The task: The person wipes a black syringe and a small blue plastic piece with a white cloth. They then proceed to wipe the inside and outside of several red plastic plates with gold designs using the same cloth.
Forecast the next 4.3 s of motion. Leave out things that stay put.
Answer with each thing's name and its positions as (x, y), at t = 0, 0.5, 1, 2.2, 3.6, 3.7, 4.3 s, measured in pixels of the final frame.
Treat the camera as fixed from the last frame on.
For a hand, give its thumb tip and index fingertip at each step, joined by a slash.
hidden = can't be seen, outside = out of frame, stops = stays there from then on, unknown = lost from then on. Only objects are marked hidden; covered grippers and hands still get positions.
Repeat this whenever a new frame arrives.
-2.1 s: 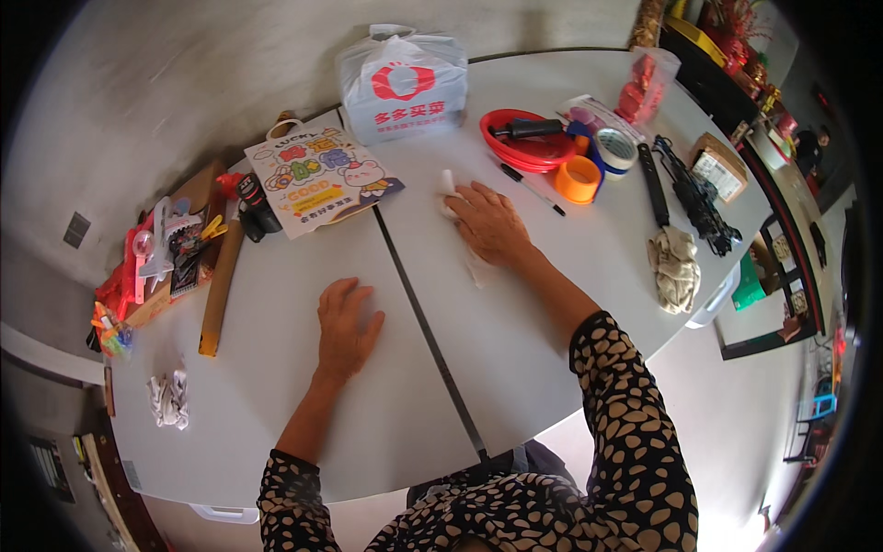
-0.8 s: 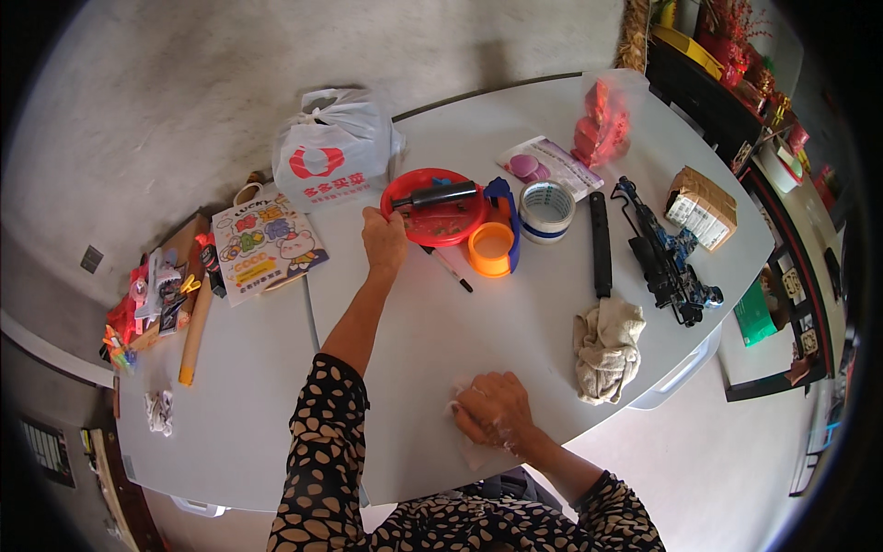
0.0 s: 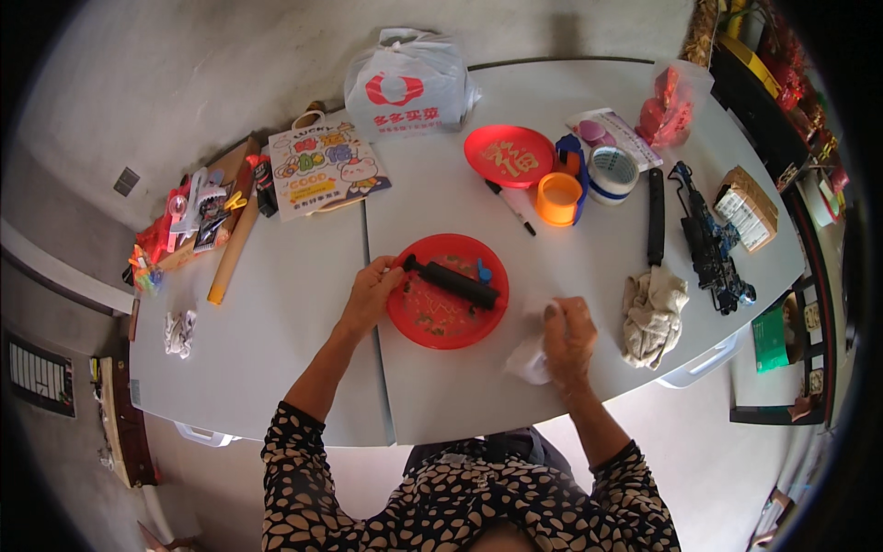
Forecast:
small white cloth: (534, 351) (554, 336) (545, 334) (385, 350) (406, 350) (403, 351) (388, 411)
black syringe-like pump with red tip: (454, 283) (476, 268) (457, 262) (396, 350) (398, 384) (396, 384) (379, 409)
small blue plastic piece: (483, 270) (494, 285) stops
left hand: (399, 266)/(409, 266) (429, 279)/(422, 244) (459, 275)/(466, 263) (390, 359)/(409, 338) (388, 369)/(408, 350) (387, 371)/(408, 350) (367, 385)/(398, 418)
right hand: (549, 311)/(552, 306) (584, 309)/(586, 305) (582, 311)/(589, 302) (382, 337)/(425, 289) (404, 343)/(419, 322) (405, 347)/(416, 323) (391, 412)/(385, 386)

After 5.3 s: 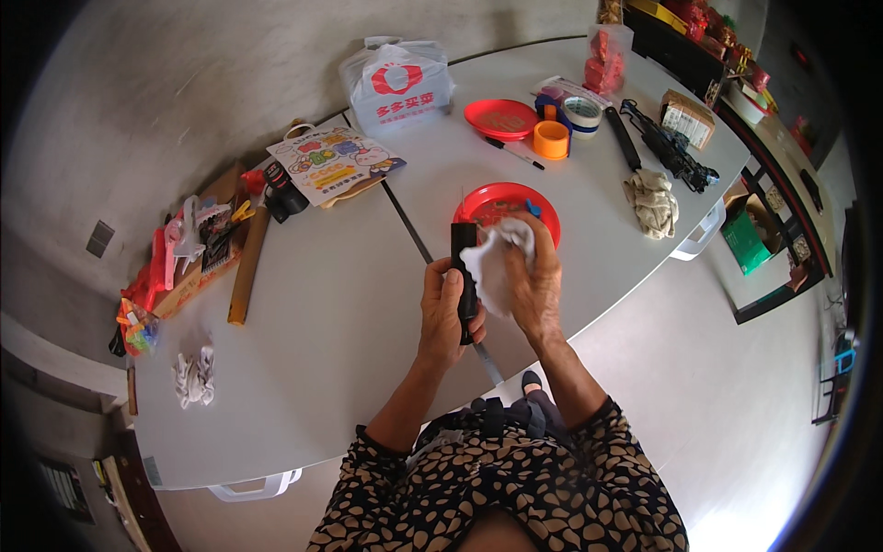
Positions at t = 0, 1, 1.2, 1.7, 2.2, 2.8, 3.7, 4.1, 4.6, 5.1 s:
small white cloth: (494, 259) (495, 248) (493, 244) (475, 243) (451, 309) (449, 271) (456, 321) (467, 289) (513, 251) (521, 271)
black syringe-like pump with red tip: (465, 273) (477, 285) (478, 288) (465, 294) (437, 264) (430, 272) (415, 274) (442, 278) (471, 291) (483, 302)
left hand: (448, 269)/(460, 266) (457, 274)/(474, 270) (460, 276)/(477, 275) (443, 272)/(463, 267) (415, 265)/(443, 258) (411, 265)/(438, 260) (401, 265)/(435, 253) (421, 265)/(459, 255) (457, 278)/(485, 280) (465, 280)/(498, 300)
right hand: (508, 251)/(511, 223) (496, 224)/(485, 228) (485, 231)/(485, 234) (462, 269)/(468, 232) (456, 323)/(445, 297) (446, 281)/(452, 247) (465, 336)/(448, 313) (477, 313)/(466, 286) (507, 249)/(507, 230) (526, 236)/(506, 235)

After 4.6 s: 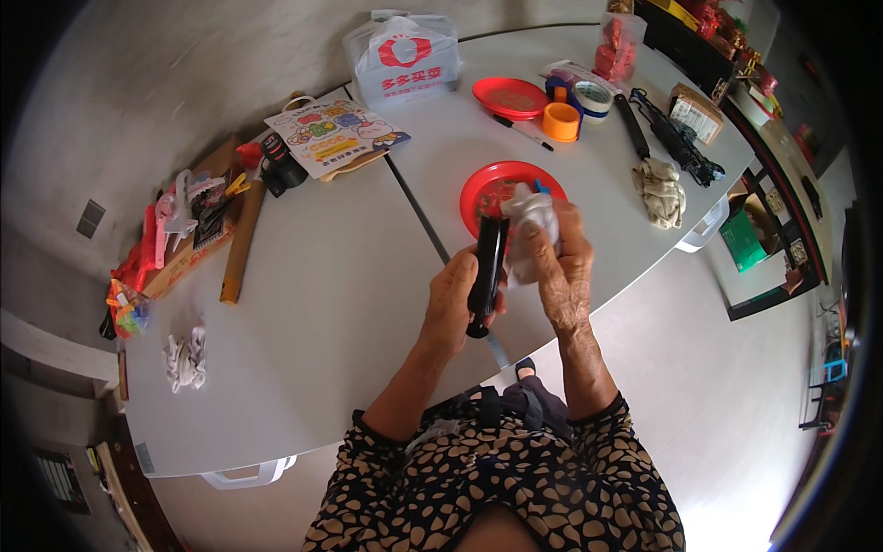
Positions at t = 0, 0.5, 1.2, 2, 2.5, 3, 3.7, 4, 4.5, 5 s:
small white cloth: (528, 230) (537, 252) (527, 256) (601, 203) (585, 213) (590, 209) (559, 228) (546, 253) (544, 256) (559, 240)
black syringe-like pump with red tip: (487, 270) (497, 283) (512, 274) (383, 248) (406, 248) stops
small blue plastic piece: (542, 189) (542, 189) (542, 189) (542, 189) (542, 189) (537, 181) (534, 231) (530, 227) (521, 226) (515, 239)
left hand: (469, 256)/(496, 260) (477, 259)/(509, 282) (502, 272)/(513, 271) (395, 259)/(370, 237) (533, 201)/(519, 187) (532, 190)/(527, 182) (527, 240)/(528, 220) (513, 246)/(520, 229) (506, 240)/(520, 229) (502, 248)/(513, 235)
right hand: (523, 229)/(523, 209) (543, 216)/(522, 214) (544, 229)/(525, 231) (598, 191)/(598, 191) (585, 200)/(585, 196) (584, 211)/(587, 194) (547, 229)/(553, 210) (534, 257)/(538, 238) (537, 245)/(539, 228) (562, 218)/(564, 207)

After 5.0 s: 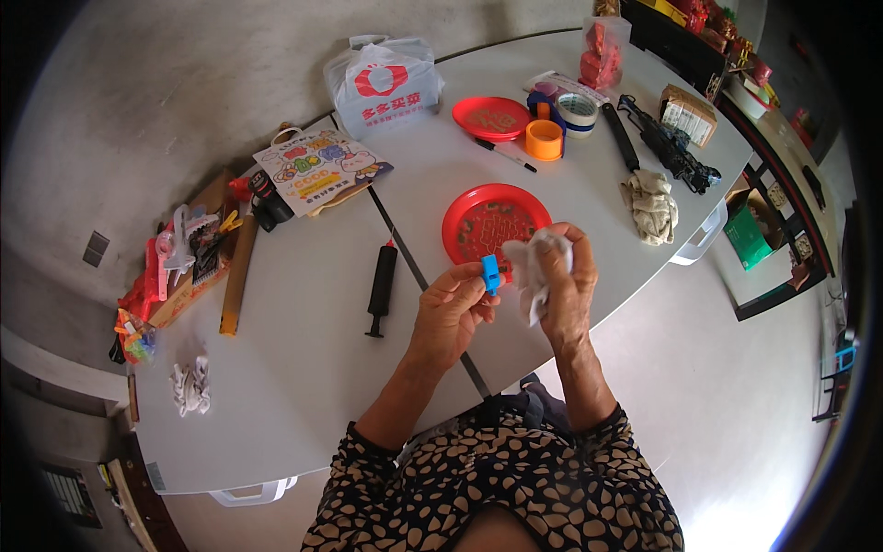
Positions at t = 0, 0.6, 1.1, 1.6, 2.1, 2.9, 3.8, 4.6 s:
small white cloth: (535, 272) (518, 293) (520, 289) (530, 307) (512, 307) (527, 315) (523, 320) (546, 307)
small blue plastic piece: (490, 273) (496, 279) (497, 276) (490, 279) (492, 276) (491, 293) (497, 304) (502, 309)
left hand: (478, 282)/(489, 268) (486, 291)/(496, 275) (483, 288)/(495, 272) (475, 286)/(487, 269) (480, 285)/(490, 266) (480, 299)/(490, 282) (497, 321)/(494, 297) (498, 320)/(493, 291)
right hand: (538, 249)/(541, 236) (513, 289)/(512, 268) (508, 280)/(517, 262) (517, 313)/(512, 288) (504, 311)/(500, 290) (513, 310)/(518, 292) (518, 325)/(519, 299) (542, 293)/(541, 273)

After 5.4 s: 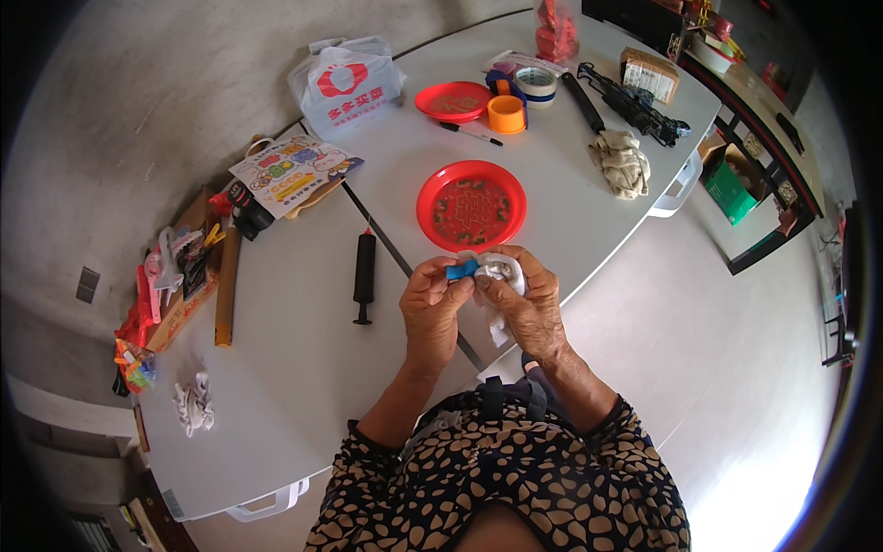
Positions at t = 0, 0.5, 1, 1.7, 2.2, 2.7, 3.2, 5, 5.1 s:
small white cloth: (499, 283) (508, 280) (511, 284) (513, 284) (519, 273) (544, 259) (561, 241) (484, 276) (477, 284)
small blue plastic piece: (461, 270) (464, 274) (474, 280) (475, 276) (488, 282) (331, 279) (341, 290) stops
red plastic plate with gold and floral design: (470, 207) (470, 207) (470, 207) (470, 207) (470, 207) (470, 207) (470, 207) (488, 242) (489, 241)
left hand: (467, 284)/(453, 261) (467, 283)/(459, 267) (479, 289)/(467, 274) (476, 286)/(466, 272) (492, 295)/(483, 272) (336, 283)/(328, 266) (366, 263)/(352, 252) (430, 239)/(442, 232) (430, 239)/(441, 231)
right hand: (491, 279)/(490, 256) (502, 268)/(501, 251) (501, 273)/(499, 257) (508, 263)/(504, 253) (510, 263)/(505, 250) (538, 248)/(535, 240) (552, 233)/(556, 222) (503, 288)/(489, 260) (503, 284)/(489, 253)

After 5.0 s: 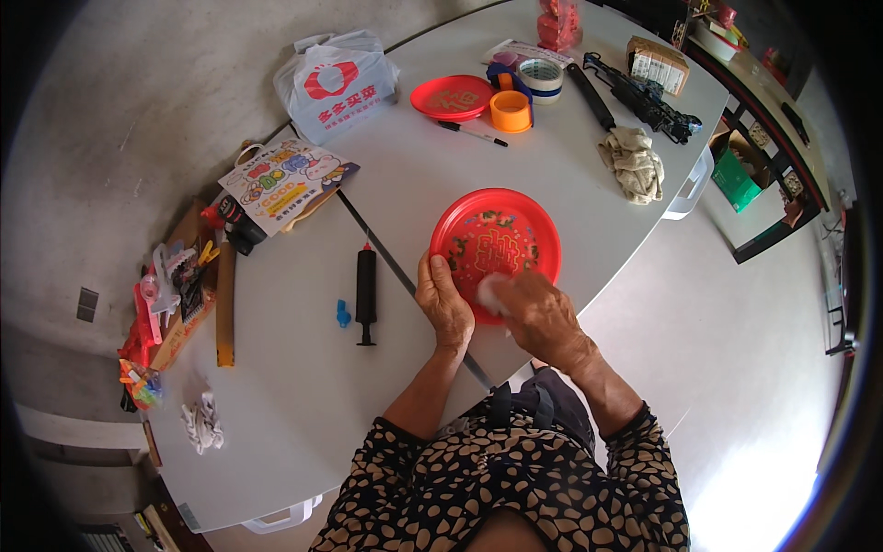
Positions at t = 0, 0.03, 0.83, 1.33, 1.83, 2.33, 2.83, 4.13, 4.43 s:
small white cloth: (493, 291) (485, 301) (475, 282) (511, 253) (467, 242) (530, 252) (535, 255) (526, 330) (540, 264)
left hand: (434, 255)/(446, 244) (434, 255)/(446, 244) (433, 254)/(454, 266) (437, 255)/(456, 264) stops
right hand: (512, 303)/(497, 275) (512, 299)/(497, 268) (492, 317)/(466, 301) (523, 292)/(504, 258) (477, 281)/(456, 256) (528, 267)/(533, 244) (532, 268)/(537, 263) (544, 328)/(517, 317) (551, 285)/(544, 253)

